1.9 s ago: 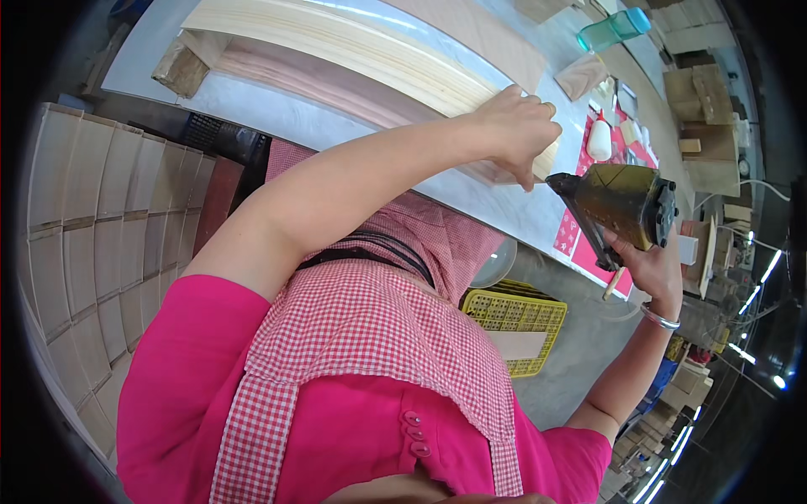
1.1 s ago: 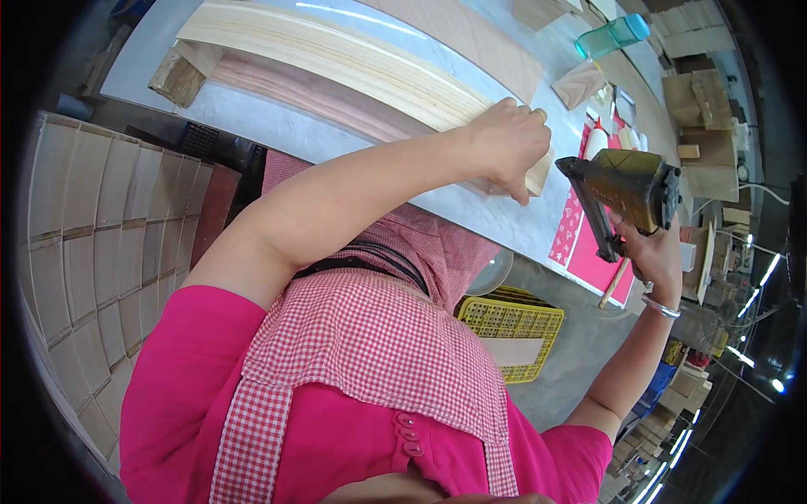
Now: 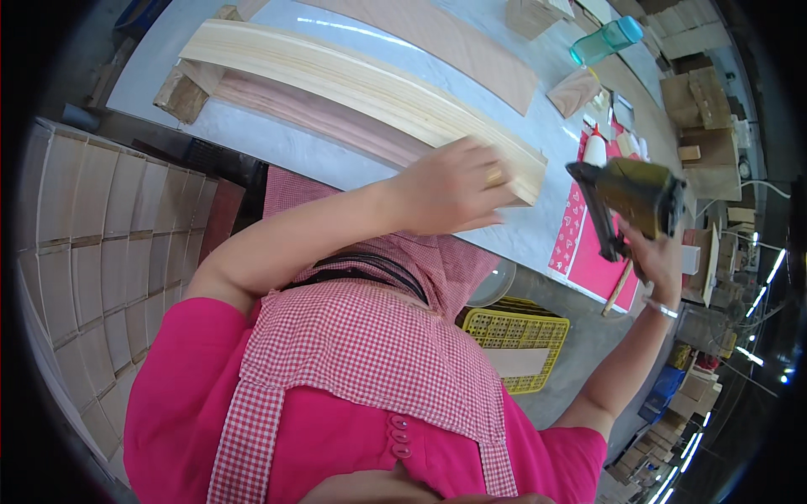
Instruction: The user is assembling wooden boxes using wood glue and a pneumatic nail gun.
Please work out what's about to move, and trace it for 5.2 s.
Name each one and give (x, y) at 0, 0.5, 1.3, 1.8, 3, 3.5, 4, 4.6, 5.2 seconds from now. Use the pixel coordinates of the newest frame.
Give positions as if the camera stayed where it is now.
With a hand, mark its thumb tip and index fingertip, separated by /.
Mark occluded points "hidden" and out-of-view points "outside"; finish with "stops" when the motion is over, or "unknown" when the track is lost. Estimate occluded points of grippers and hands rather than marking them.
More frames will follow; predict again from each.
long wooden box frame: (366, 103) (401, 133) (391, 145) (397, 143) (404, 149) (402, 150) (397, 148) (400, 147) (435, 160)
pneumatic nail gun: (633, 199) (643, 290) (634, 180) (538, 72) (551, 90) (570, 93) (494, 38) (488, 28) (508, 57)
left hand: (493, 225)/(505, 193) (402, 182)/(388, 165) (361, 147)/(377, 66) (383, 146)/(405, 71) (394, 153)/(410, 82) (394, 150)/(409, 79) (391, 150)/(408, 81) (392, 152)/(409, 82) (417, 142)/(400, 80)
right hand: (617, 226)/(630, 203) (624, 314)/(643, 297) (633, 228)/(660, 193) (560, 127)/(578, 89) (569, 146)/(594, 103) (583, 150)/(602, 116) (532, 96)/(558, 95) (522, 91)/(551, 84) (549, 120)/(571, 103)

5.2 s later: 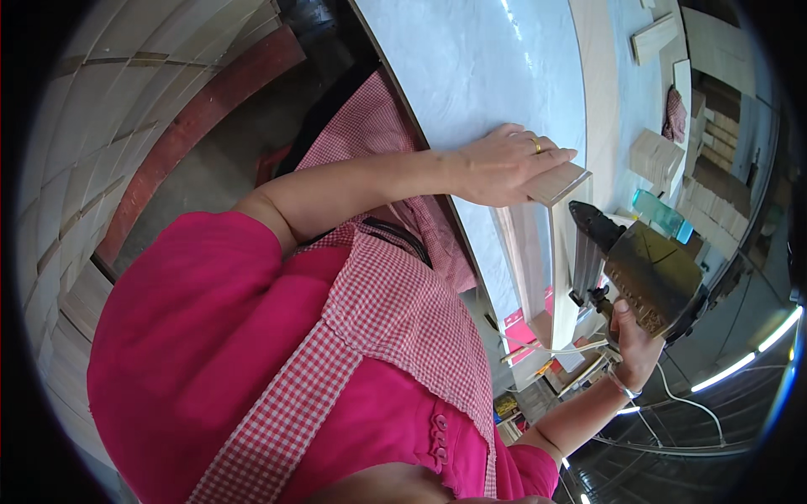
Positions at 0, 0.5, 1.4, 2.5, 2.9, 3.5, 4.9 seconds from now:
long wooden box frame: (549, 258) (547, 264) (534, 206) (505, 189) (507, 184) (531, 171) (534, 176)
pneumatic nail gun: (647, 277) (639, 283) (597, 349) (536, 333) stops
left hand: (528, 201)/(571, 156) (520, 176)/(567, 157) (503, 92)/(486, 79) (412, 36)/(404, 48) (445, 55)/(437, 71) (609, 19)/(561, 25) (594, 13)/(546, 23)
right hand: (615, 299)/(628, 293) (610, 308)/(622, 304) (577, 347)/(590, 345) (524, 324)/(514, 306) (528, 324)/(519, 302) (581, 310)/(572, 289) (593, 302)/(573, 278)

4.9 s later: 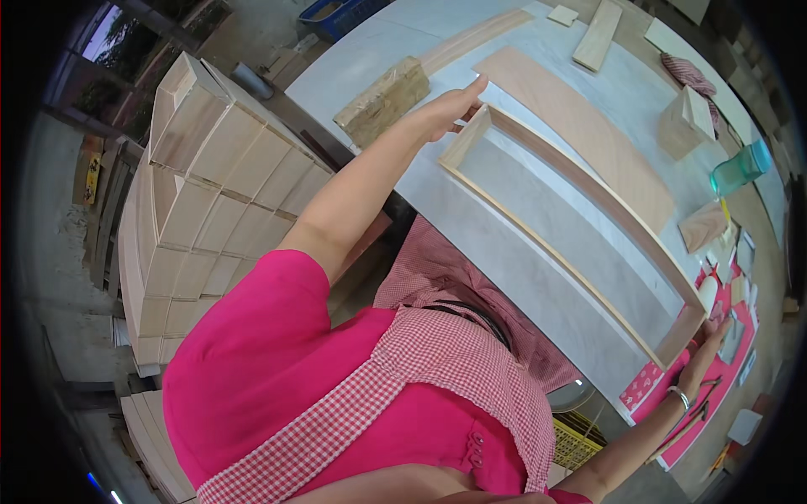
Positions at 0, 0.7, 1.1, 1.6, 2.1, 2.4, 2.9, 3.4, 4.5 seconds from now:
long wooden box frame: (580, 229) (609, 218) (555, 242) (542, 220) (542, 219) (545, 221) (541, 214) (538, 211) (534, 209)
white glue bottle with red nozzle: (707, 292) (707, 292) (707, 292) (727, 296) (534, 185) (493, 175) (502, 158) (527, 126) (626, 216)
left hand: (481, 79)/(485, 112) (425, 70)/(449, 74) (380, 160)/(390, 162) (454, 186)/(449, 200) (528, 262)/(533, 249) (525, 268)/(538, 256) (525, 269)/(544, 251) (523, 267)/(545, 249) (517, 264)/(535, 246)
right hand: (725, 319)/(697, 312) (728, 366)/(716, 332) (692, 326)/(691, 332) (727, 302)/(730, 305) (548, 184)/(573, 169) (494, 178)/(523, 159) (503, 155)/(532, 146) (525, 118)/(555, 118) (636, 209)/(656, 219)

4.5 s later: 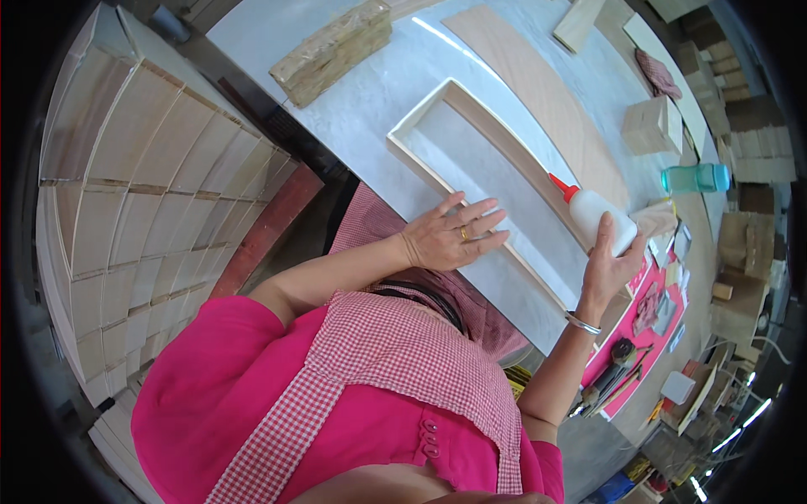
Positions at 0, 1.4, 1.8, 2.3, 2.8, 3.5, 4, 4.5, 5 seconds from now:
long wooden box frame: (504, 195) hidden (515, 215) (516, 212) (516, 210) (512, 213) (514, 212) (509, 199) (525, 205)
white glue bottle with red nozzle: (599, 219) (652, 343) (650, 353) (634, 386) (650, 383) (650, 355) (634, 388) (560, 278) (459, 165)
right hand: (609, 214)/(623, 224) (650, 334)/(649, 342) (647, 342)/(648, 351) (633, 375)/(635, 379) (647, 379)/(646, 377) (647, 346)/(643, 351) (631, 378)/(632, 380) (580, 271)/(589, 259) (470, 155)/(500, 152)

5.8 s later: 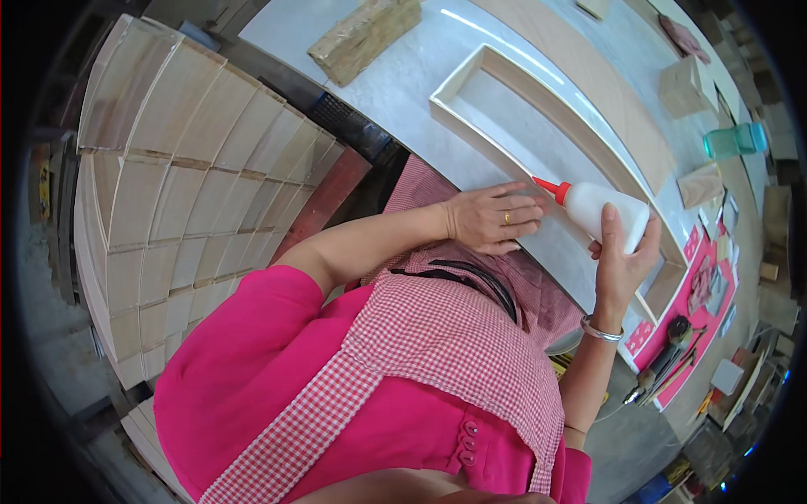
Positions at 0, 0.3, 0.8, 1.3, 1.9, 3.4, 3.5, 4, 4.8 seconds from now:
white glue bottle with red nozzle: (604, 214) (633, 261) (660, 323) (669, 358) (670, 367) (694, 252) stops
thin plywood panel: (530, 408) (530, 408) (530, 408) (530, 408) (530, 408) (530, 408) (531, 405) (529, 404) (591, 445)
left hand: (513, 245)/(535, 226) (508, 242)/(531, 223) (504, 240)/(526, 220) (498, 237)/(523, 218) (493, 236)/(518, 216) (468, 202)/(497, 187) (461, 194)/(490, 178) (455, 196)/(484, 176) (483, 218)/(505, 210)
right hand: (610, 204)/(628, 207) (639, 251)/(651, 255) (668, 317)/(671, 321) (677, 354)/(677, 357) (674, 369)/(674, 372) (517, 411)/(512, 418) (501, 391)/(494, 407) (490, 381)/(475, 407) (525, 462)/(512, 461)

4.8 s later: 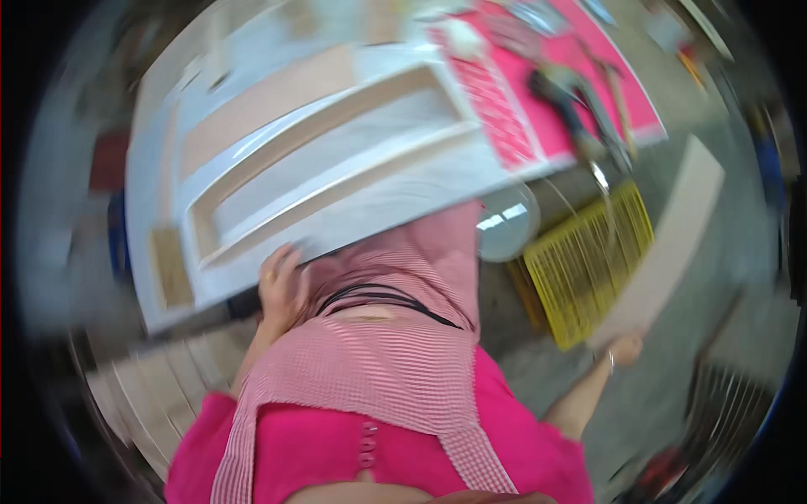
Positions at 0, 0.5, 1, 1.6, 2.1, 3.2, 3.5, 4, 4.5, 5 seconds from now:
pneumatic nail gun: (570, 111) (570, 111) (570, 111) (570, 111) (570, 111) (570, 111) (570, 111) (570, 111) (582, 99) (564, 119)
thin plywood panel: (666, 246) (361, 107) (292, 153) (302, 177) (307, 172) (318, 168) (320, 169) stops
left hand: (304, 269)/(298, 252) (227, 283)/(212, 280) (226, 256)/(216, 250) (213, 262)/(210, 259) (213, 264)/(209, 262) (230, 259)/(215, 255) (428, 159)/(404, 108) (452, 150)/(433, 96) (453, 149)/(436, 99) (456, 147)/(440, 96)
right hand: (640, 328)/(632, 338) (504, 45)/(535, 58) (405, 34)/(444, 27) (399, 65)/(436, 51) (419, 68)/(439, 56) (504, 146)/(506, 141) (499, 140)/(503, 136) (517, 135)/(520, 122) (582, 125)/(595, 108) (559, 150)/(578, 163)

